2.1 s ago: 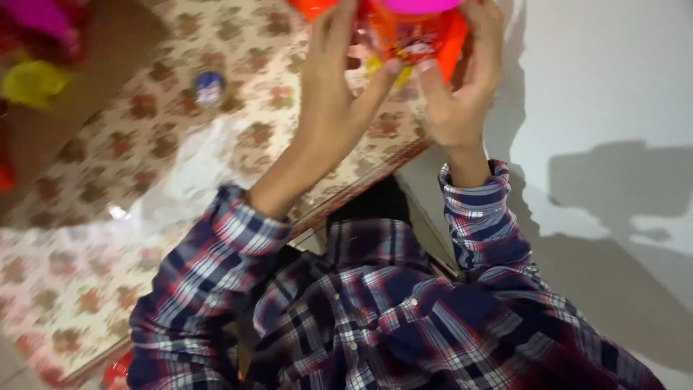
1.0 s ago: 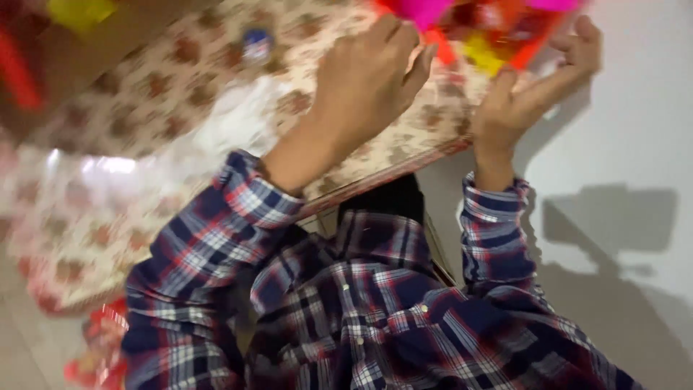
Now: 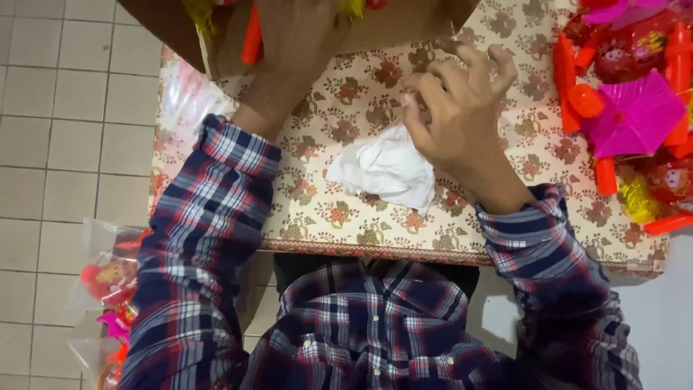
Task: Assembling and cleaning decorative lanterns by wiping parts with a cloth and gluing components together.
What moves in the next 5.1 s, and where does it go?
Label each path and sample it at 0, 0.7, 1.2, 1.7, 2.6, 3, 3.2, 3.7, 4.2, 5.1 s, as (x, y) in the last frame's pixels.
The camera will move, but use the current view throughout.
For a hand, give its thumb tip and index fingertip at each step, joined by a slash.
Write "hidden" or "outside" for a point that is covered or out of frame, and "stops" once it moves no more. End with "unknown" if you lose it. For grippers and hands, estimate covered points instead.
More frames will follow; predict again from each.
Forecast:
red lantern with pink roof and gold tassel: (341, 5) (396, 77) (448, 77) (535, 88) (538, 86) hidden hidden hidden hidden hidden
orange tube lantern handle: hidden (293, 37) (293, 37) (329, 64) (385, 108) (376, 107) (370, 110) (384, 126) (398, 129) (395, 122)
orange handle cap with string: hidden hidden hidden hidden (410, 101) (409, 101) (400, 103) (417, 121) (429, 125) (432, 122)
left hand: outside (416, 105)/(398, 55) (372, 121)/(339, 21) (366, 66)/(370, 42) (380, 121)/(402, 79) (390, 117)/(367, 118) (384, 118)/(372, 106) (386, 128)/(389, 116) (408, 128)/(396, 114) (404, 137)/(386, 113)
right hand: (411, 94)/(416, 92) (369, 137)/(414, 55) (477, 73)/(509, 27) (555, 79)/(538, 27) (515, 73)/(528, 73) (465, 90)/(462, 98) (425, 112)/(437, 94) (450, 143)/(463, 120) (415, 131)/(420, 112) (412, 127)/(424, 113)

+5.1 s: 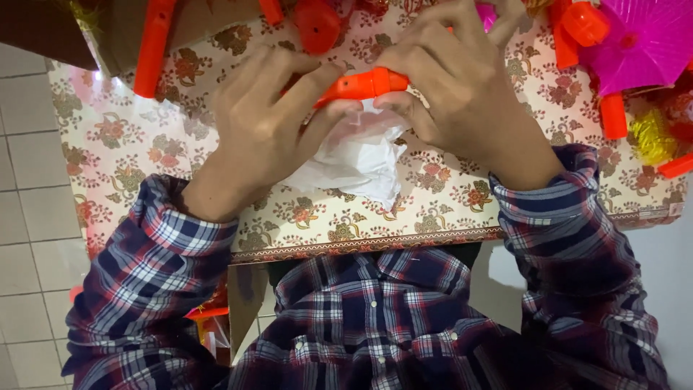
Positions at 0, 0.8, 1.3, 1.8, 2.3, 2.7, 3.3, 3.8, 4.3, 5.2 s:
orange tube lantern handle: (341, 89) (333, 104) (330, 105) (347, 115) (326, 86) (331, 92) (352, 106) (355, 108) (359, 112) (317, 72)
orange handle cap with string: (390, 81) (373, 91) (369, 91) (391, 67) (370, 89) (366, 97) stops
blue and white AA battery: (407, 52) (407, 52) (407, 52) (407, 52) (407, 52) (407, 52) (452, 46) (399, 101) (376, 111) hidden
blue and white AA battery: (421, 57) (421, 57) (421, 57) (421, 57) (421, 57) (421, 57) (454, 64) (403, 115) (396, 112) (335, 51)
left hand: (358, 106)/(332, 75) (372, 126)/(345, 76) (361, 128)/(344, 91) (351, 106)/(356, 95) (325, 109)/(352, 70) (345, 107)/(348, 78) (369, 120)/(368, 99) (373, 122)/(371, 92) (375, 126)/(374, 98) (338, 74)/(339, 32)
right hand: (369, 89)/(385, 65) (366, 72)/(376, 76) (370, 73)/(372, 85) (381, 55)/(387, 78) (361, 107)/(376, 69) (452, 125)/(458, 67) (446, 56)/(459, 33) (411, 122)/(413, 84) (389, 136)/(391, 94) (401, 64)/(387, 56)

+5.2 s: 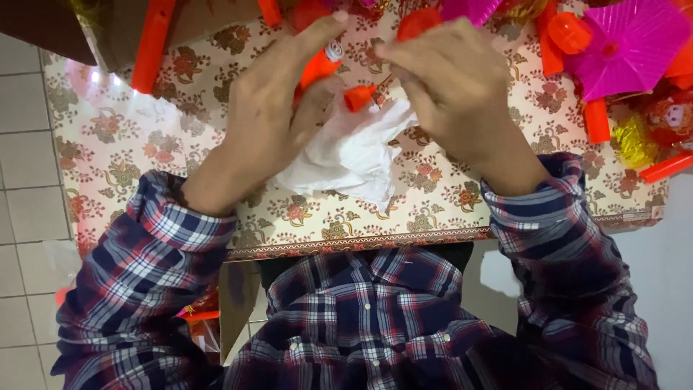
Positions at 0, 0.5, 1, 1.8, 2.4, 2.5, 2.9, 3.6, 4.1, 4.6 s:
orange tube lantern handle: (315, 71) (335, 95) (328, 86) (336, 102) (341, 86) (344, 88) (343, 96) (338, 83) (338, 76) (346, 78)
orange handle cap with string: (360, 97) (370, 82) (358, 102) (374, 105) (369, 83) (371, 85) (378, 91) (387, 75) (395, 67) (397, 66)
blue and white AA battery: (334, 52) (359, 85) (352, 77) (361, 98) hidden hidden hidden hidden hidden hidden
left hand: (336, 74)/(338, 32) (358, 100)/(360, 66) (344, 94)/(339, 64) (359, 119)/(340, 85) (348, 97)/(344, 68) (351, 102)/(345, 67) (359, 112)/(347, 79) (344, 89)/(339, 59) (337, 82)/(336, 63) (334, 82)/(325, 91)
right hand: (396, 66)/(383, 57) (381, 84)/(382, 73) (374, 93)/(368, 79) (389, 110)/(378, 89) (368, 94)/(374, 68) (368, 93)/(374, 72) (371, 95)/(379, 76) (378, 86)/(384, 66) (386, 78)/(387, 57) (388, 73)/(388, 56)

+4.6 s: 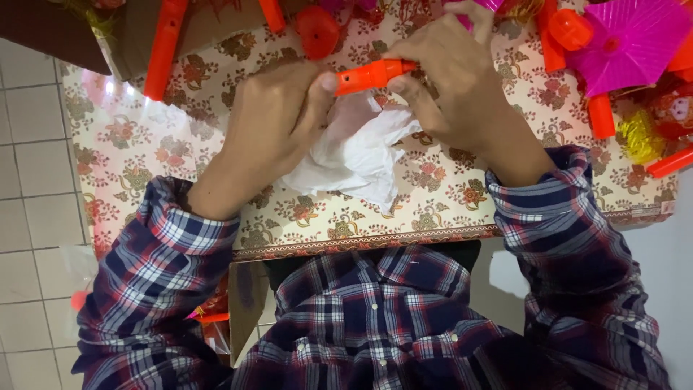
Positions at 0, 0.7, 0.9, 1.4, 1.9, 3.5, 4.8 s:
orange tube lantern handle: (346, 81) (334, 80) (340, 81) (341, 94) (343, 91) (298, 46) (326, 72)
orange handle cap with string: (396, 68) (387, 76) (395, 69) (397, 76) (396, 77) hidden (373, 38)
left hand: (335, 86)/(327, 95) (332, 85)/(331, 66) (343, 92)/(337, 77) (354, 109)/(328, 83) (346, 97)/(334, 87) (291, 53)/(322, 18) (329, 79)/(328, 39)
right hand: (387, 75)/(387, 59) (392, 80)/(397, 70) (388, 78)/(389, 61) (392, 84)/(397, 68) (396, 80)/(402, 69) (503, 16)/outside unknown

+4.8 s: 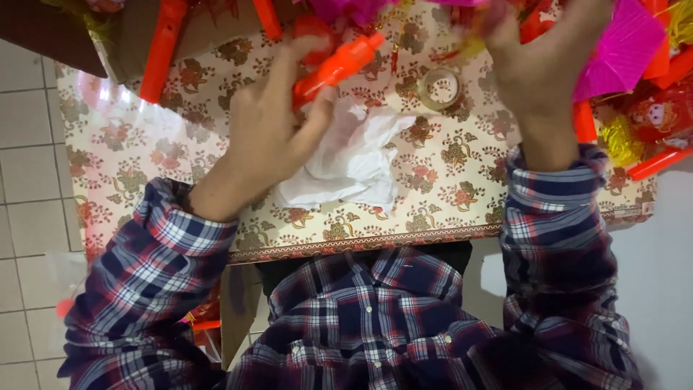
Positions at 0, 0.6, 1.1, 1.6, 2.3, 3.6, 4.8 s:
orange tube lantern handle: (323, 77) (336, 108) (345, 101) (346, 105) (348, 104) (348, 106) (331, 93)
orange handle cap with string: (368, 46) (386, 100) (391, 100) (378, 101) (382, 98) (381, 101) (393, 59)
left hand: (325, 84)/(324, 46) (361, 118)/(336, 98) (361, 91)/(351, 88) (341, 98)/(329, 103) (348, 121)/(340, 95) (360, 123)/(348, 85) (332, 94)/(351, 85)

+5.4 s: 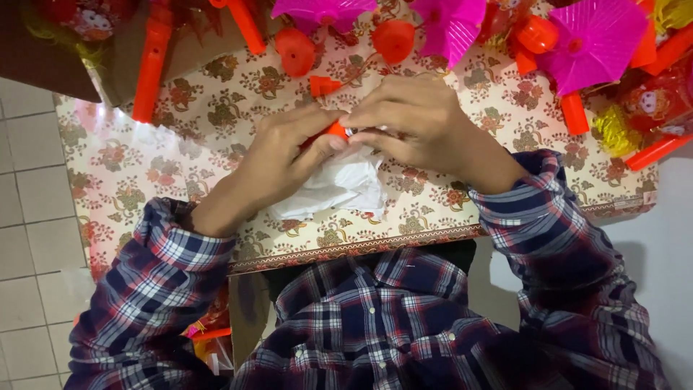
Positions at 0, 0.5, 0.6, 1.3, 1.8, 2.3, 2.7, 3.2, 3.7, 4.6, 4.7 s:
orange tube lantern handle: (328, 132) (308, 111) (304, 107) (308, 112) (315, 114) (269, 94) (297, 89) (296, 91) (285, 90) (301, 92) (307, 95)
orange handle cap with string: (324, 86) (324, 86) (324, 86) (324, 86) (324, 86) (324, 86) (324, 86) (324, 86) (324, 86) (348, 82) (346, 87)
blue and white AA battery: hidden hidden hidden hidden hidden hidden (388, 71) (435, 102) (429, 100) hidden hidden
blue and white AA battery: (351, 131) (428, 81) (431, 83) (435, 83) (418, 105) (418, 105) (418, 105) (418, 105) (418, 105) hidden hidden
left hand: (343, 142)/(353, 123) (321, 114)/(337, 96) (318, 105)/(333, 89) (329, 110)/(331, 99) (340, 125)/(329, 97) (335, 98)/(349, 103) (319, 80)/(306, 57) (310, 111)/(294, 74) (289, 98)/(286, 75) (306, 96)/(303, 68) (307, 101)/(309, 76)
right hand: (348, 143)/(346, 124) (439, 64)/(444, 64) (438, 63)/(445, 63) (439, 74)/(445, 74) (418, 75)/(423, 74) (354, 127)/(336, 121) (401, 63)/(394, 53) (456, 88)/(444, 86) (429, 51)/(444, 68) (366, 84)/(358, 62) (358, 88)/(356, 65)

